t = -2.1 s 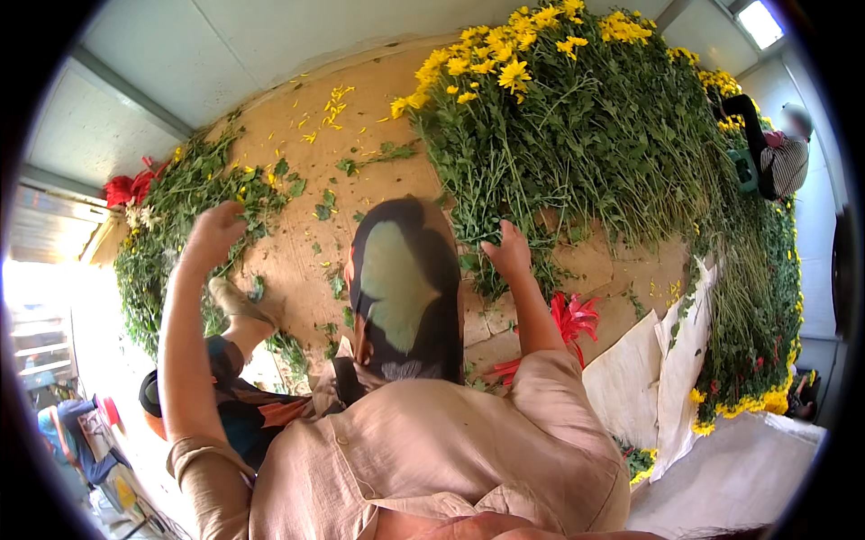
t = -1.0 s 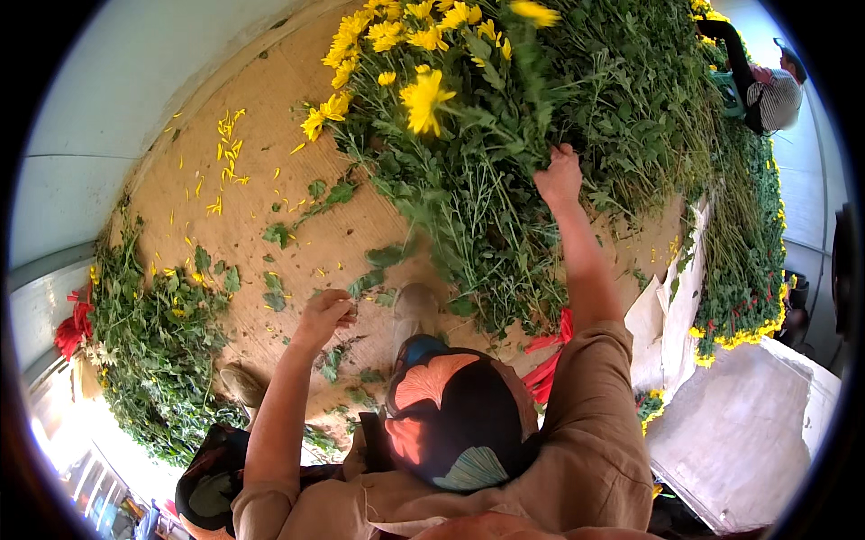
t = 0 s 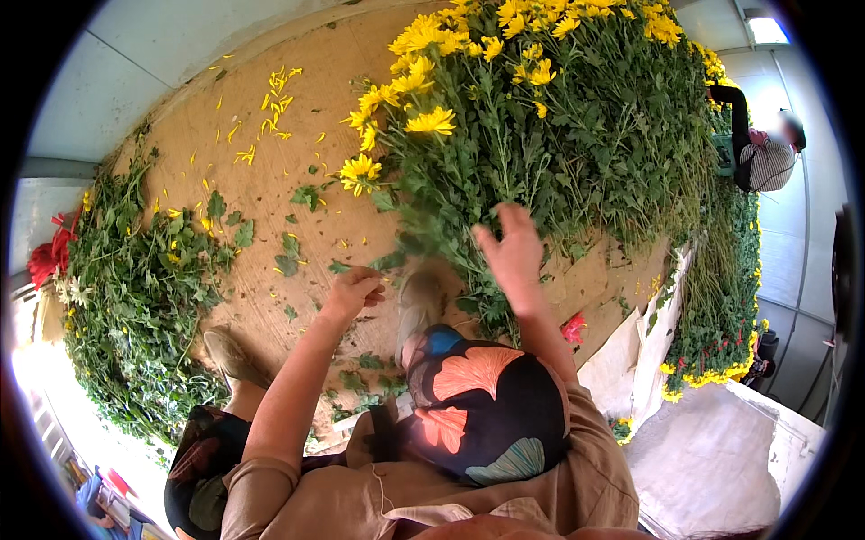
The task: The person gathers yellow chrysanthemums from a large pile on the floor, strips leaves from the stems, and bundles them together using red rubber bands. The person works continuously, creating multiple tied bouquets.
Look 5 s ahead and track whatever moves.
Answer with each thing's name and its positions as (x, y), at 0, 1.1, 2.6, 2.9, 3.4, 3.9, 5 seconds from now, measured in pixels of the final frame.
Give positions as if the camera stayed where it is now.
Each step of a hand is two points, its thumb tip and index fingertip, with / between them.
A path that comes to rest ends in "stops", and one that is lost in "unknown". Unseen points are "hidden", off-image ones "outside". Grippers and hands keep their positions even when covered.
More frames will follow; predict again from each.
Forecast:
bunch of yellow chrysanthemums: hidden hidden hidden (390, 250) (391, 253) (327, 276) (331, 267)
left hand: (375, 277)/(379, 276) (379, 264)/(375, 254) (383, 274)/(383, 270) (367, 268)/(370, 264) (399, 270)/(400, 281) (324, 263)/(345, 257) (343, 261)/(353, 263)
right hand: (478, 233)/(503, 200) (452, 258)/(475, 219) (440, 199)/(454, 147) (529, 145)/(544, 128) (557, 142)/(561, 129) (421, 302)/(418, 274) (459, 277)/(461, 270)

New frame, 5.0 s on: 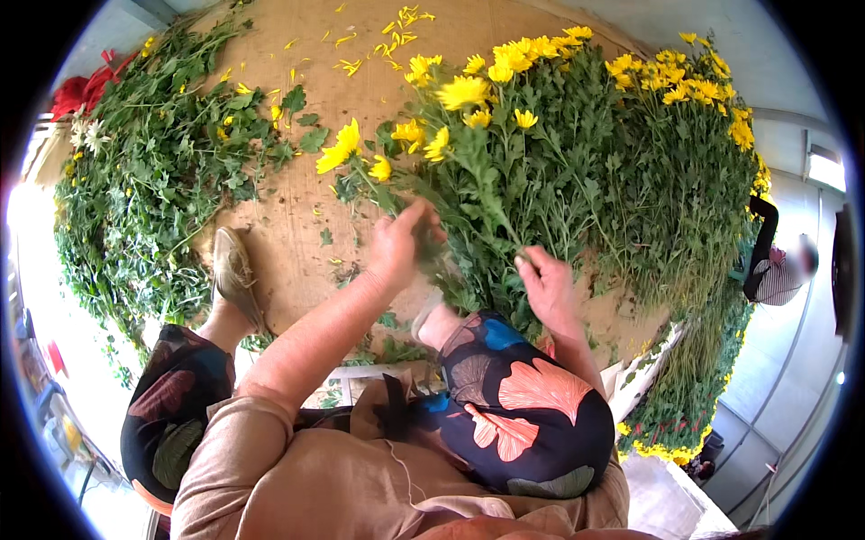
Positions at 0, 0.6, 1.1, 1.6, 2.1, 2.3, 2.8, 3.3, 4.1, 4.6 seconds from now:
bunch of yellow chrysanthemums: (399, 205) (423, 188) (412, 201) (406, 219) (412, 213) (415, 195) (433, 183) (419, 182) (407, 193) (332, 201)
left hand: (419, 203)/(428, 209) (448, 189)/(468, 188) (435, 195)/(454, 199) (427, 216)/(439, 226) (437, 209)/(448, 216) (433, 193)/(446, 193) (441, 185)/(468, 189) (429, 178)/(452, 184) (409, 185)/(432, 194) (292, 150)/(313, 152)
right hand: (520, 262)/(523, 257) (496, 257)/(501, 242) (526, 247)/(528, 234) (510, 267)/(516, 256) (517, 222)/(527, 207) (482, 236)/(483, 227) (473, 253)/(471, 243) (548, 227)/(554, 221) (603, 211)/(618, 194) (649, 209)/(668, 202)

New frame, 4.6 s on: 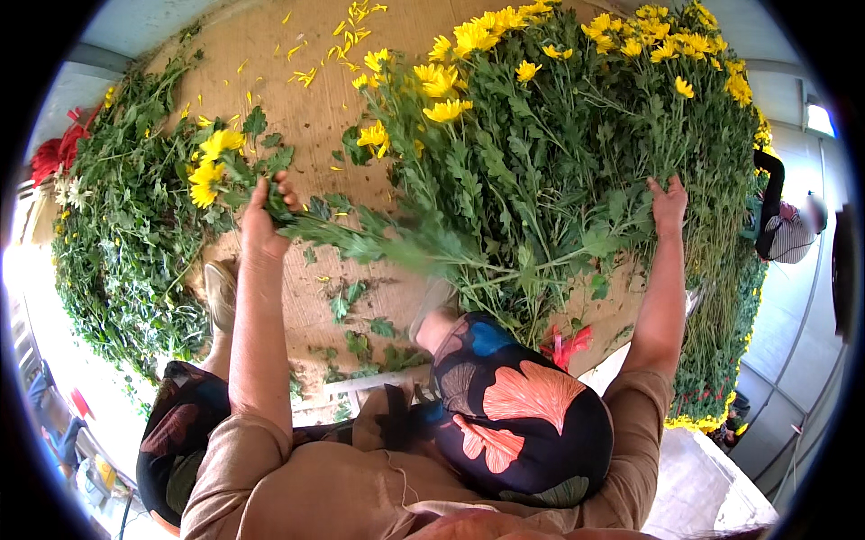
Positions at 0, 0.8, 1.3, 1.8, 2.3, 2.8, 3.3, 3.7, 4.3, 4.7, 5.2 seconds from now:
bunch of yellow chrysanthemums: (311, 220) (391, 209) (412, 193) (417, 198) (394, 200) (416, 186) (411, 191) (397, 195) stops
left hand: (262, 175)/(283, 174) (404, 208)/(426, 198) (416, 202)/(429, 200) (437, 224)/(434, 211) (399, 204)/(414, 202) (393, 184)/(430, 182) (382, 183)/(431, 181) (404, 199)/(417, 191) (411, 194)/(424, 186) (410, 197)/(426, 184) (403, 196)/(417, 196)
right hand: (653, 182)/(672, 173) (496, 233)/(501, 233) (463, 251)/(464, 243) (435, 195)/(446, 182) (490, 213)/(502, 184) (455, 247)/(462, 215) (448, 254)/(446, 229) (474, 234)/(476, 212) (485, 240)/(492, 220) (453, 259)/(456, 235) (617, 171)/(624, 169)

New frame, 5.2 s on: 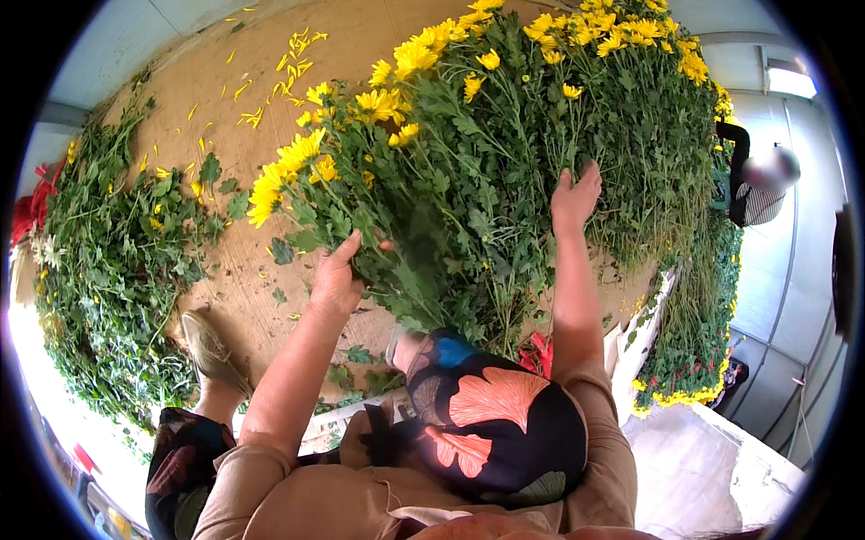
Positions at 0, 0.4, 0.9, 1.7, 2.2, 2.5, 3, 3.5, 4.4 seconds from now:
bunch of yellow chrysanthemums: (354, 227) (350, 224) (369, 225) (366, 228) (374, 219) (381, 217) (358, 224) (351, 215) (367, 207)
left hand: (354, 230)/(368, 227) (357, 225)/(374, 225) (384, 224)/(389, 218) (378, 219)/(390, 213) (376, 219)/(391, 213) (377, 222)/(389, 216) (362, 221)/(379, 218) (351, 208)/(370, 206) (354, 206)/(373, 200)
right hand: (565, 168)/(573, 164) (554, 196)/(558, 186) (433, 262)/(435, 250) (460, 265)/(457, 246) (432, 286)/(427, 264) (438, 264)/(442, 263) (565, 229)/(558, 224) (509, 255)/(505, 243) (453, 290)/(455, 286)

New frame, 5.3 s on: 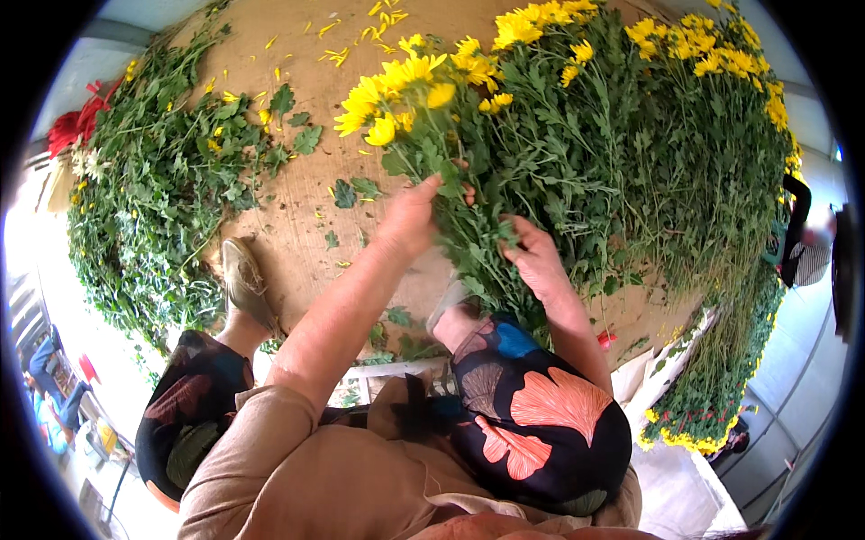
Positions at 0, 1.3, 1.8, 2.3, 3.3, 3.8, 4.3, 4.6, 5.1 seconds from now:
bunch of yellow chrysanthemums: (446, 182) (439, 175) (437, 180) (431, 182) (446, 166) (454, 168) (463, 177) (457, 178) (470, 180)
left hand: (440, 168)/(459, 165) (449, 175)/(460, 164) (449, 180)/(463, 173) (437, 175)/(452, 170) (453, 169)/(471, 157) (464, 177)/(480, 173) (472, 186)/(487, 178) (467, 183)/(484, 172) (482, 185)/(497, 176)
right hand: (503, 238)/(499, 220) (490, 263)/(485, 235) (515, 211)/(506, 180) (619, 198)/(635, 189) (530, 267)/(535, 252) (505, 188)/(505, 172) (514, 200)/(518, 191) (574, 208)/(579, 194) (541, 204)/(539, 193)

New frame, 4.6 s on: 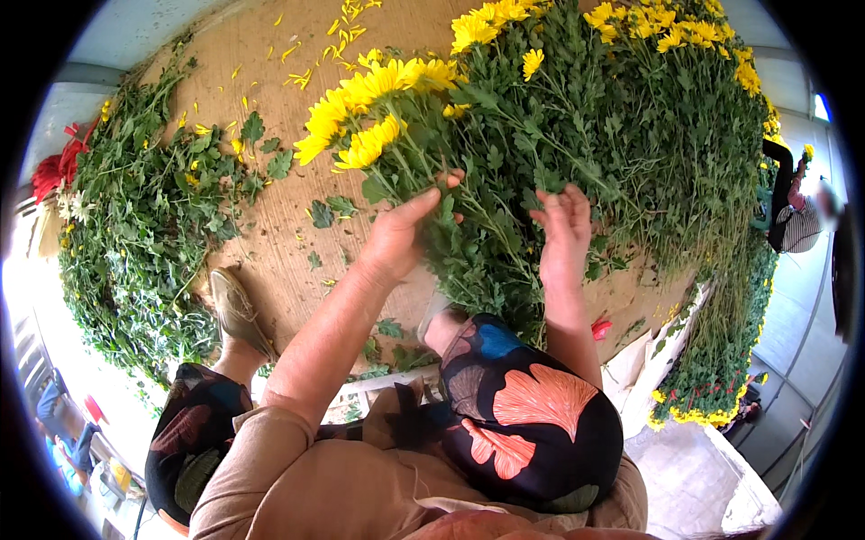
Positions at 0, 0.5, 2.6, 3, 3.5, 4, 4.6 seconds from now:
bunch of yellow chrysanthemums: (426, 186) (440, 186) (409, 192) (408, 189) (418, 178) (409, 173) (417, 175)
left hand: (436, 189)/(452, 177) (452, 190)/(467, 179) (408, 184)/(428, 179) (406, 181)/(420, 178) (416, 171)/(428, 169) (411, 168)/(425, 167) (387, 160)/(426, 159)
right hand: (548, 202)/(553, 187) (513, 202)/(511, 191) (647, 196)/(665, 188) (581, 161)/(593, 144) (522, 215)/(521, 175) (507, 207)/(513, 180) (479, 261)/(474, 239)

